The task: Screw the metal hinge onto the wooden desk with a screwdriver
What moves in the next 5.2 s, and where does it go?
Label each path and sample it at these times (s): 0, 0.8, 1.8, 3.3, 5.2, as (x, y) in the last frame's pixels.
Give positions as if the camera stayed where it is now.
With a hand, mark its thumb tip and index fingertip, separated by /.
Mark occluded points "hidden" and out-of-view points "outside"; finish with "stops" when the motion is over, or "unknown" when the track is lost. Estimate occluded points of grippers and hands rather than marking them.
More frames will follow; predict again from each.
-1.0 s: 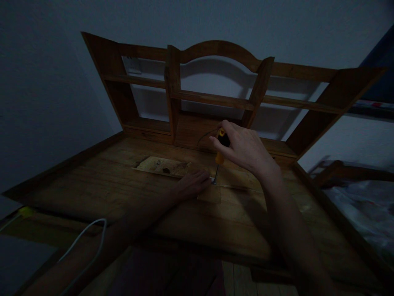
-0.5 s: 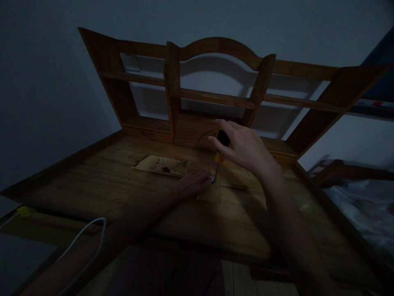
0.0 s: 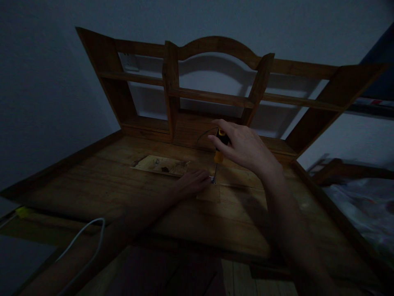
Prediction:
right hand: (215, 137)/(213, 125) (222, 138)/(216, 128) (225, 140)/(217, 133) (220, 140)/(214, 131) (215, 138)/(212, 121)

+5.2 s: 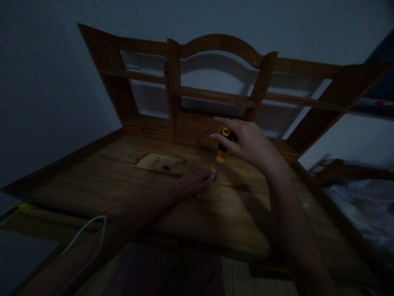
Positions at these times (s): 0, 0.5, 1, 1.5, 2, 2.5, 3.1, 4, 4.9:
right hand: (217, 137)/(214, 120) (217, 134)/(218, 122) (217, 135)/(215, 128) (216, 136)/(214, 128) (219, 134)/(217, 129) (221, 137)/(219, 128) stops

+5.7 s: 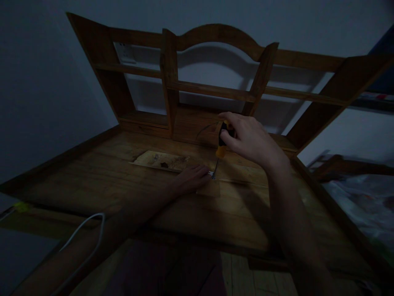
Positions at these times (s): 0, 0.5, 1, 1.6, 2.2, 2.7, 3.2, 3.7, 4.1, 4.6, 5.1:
left hand: (207, 179)/(208, 179) (207, 179)/(209, 177) (206, 178)/(210, 176) (207, 180)/(212, 176) (206, 180)/(213, 178) (207, 180)/(214, 177) (208, 180)/(213, 177) (207, 180)/(214, 177) (207, 180)/(214, 177) (204, 175)/(211, 171) (204, 175)/(210, 172)
right hand: (223, 130)/(217, 119) (224, 128)/(217, 112) (221, 131)/(220, 120) (218, 132)/(218, 122) (224, 126)/(217, 114) (225, 125)/(216, 117) (217, 127)/(220, 120) (224, 124)/(218, 120) (222, 126)/(222, 119) (224, 127)/(223, 113) (227, 127)/(223, 118)

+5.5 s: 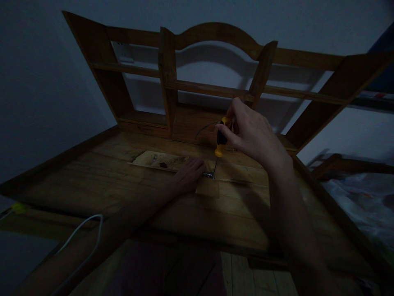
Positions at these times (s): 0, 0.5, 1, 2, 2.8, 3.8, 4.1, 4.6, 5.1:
right hand: (223, 127)/(222, 109) (223, 127)/(222, 114) (221, 124)/(220, 125) (221, 131)/(215, 118) (226, 124)/(218, 119) (219, 127)/(221, 122) (219, 123)/(215, 121) (217, 127)/(214, 111) (219, 128)/(217, 119)

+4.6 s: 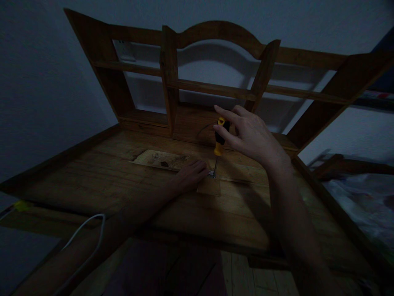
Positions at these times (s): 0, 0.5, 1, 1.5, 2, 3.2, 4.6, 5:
right hand: (219, 127)/(216, 110) (221, 127)/(219, 119) (217, 127)/(225, 124) (223, 124)/(220, 121) (226, 122)/(225, 124) (214, 130)/(211, 119) (226, 125)/(219, 118) (228, 126)/(223, 117)

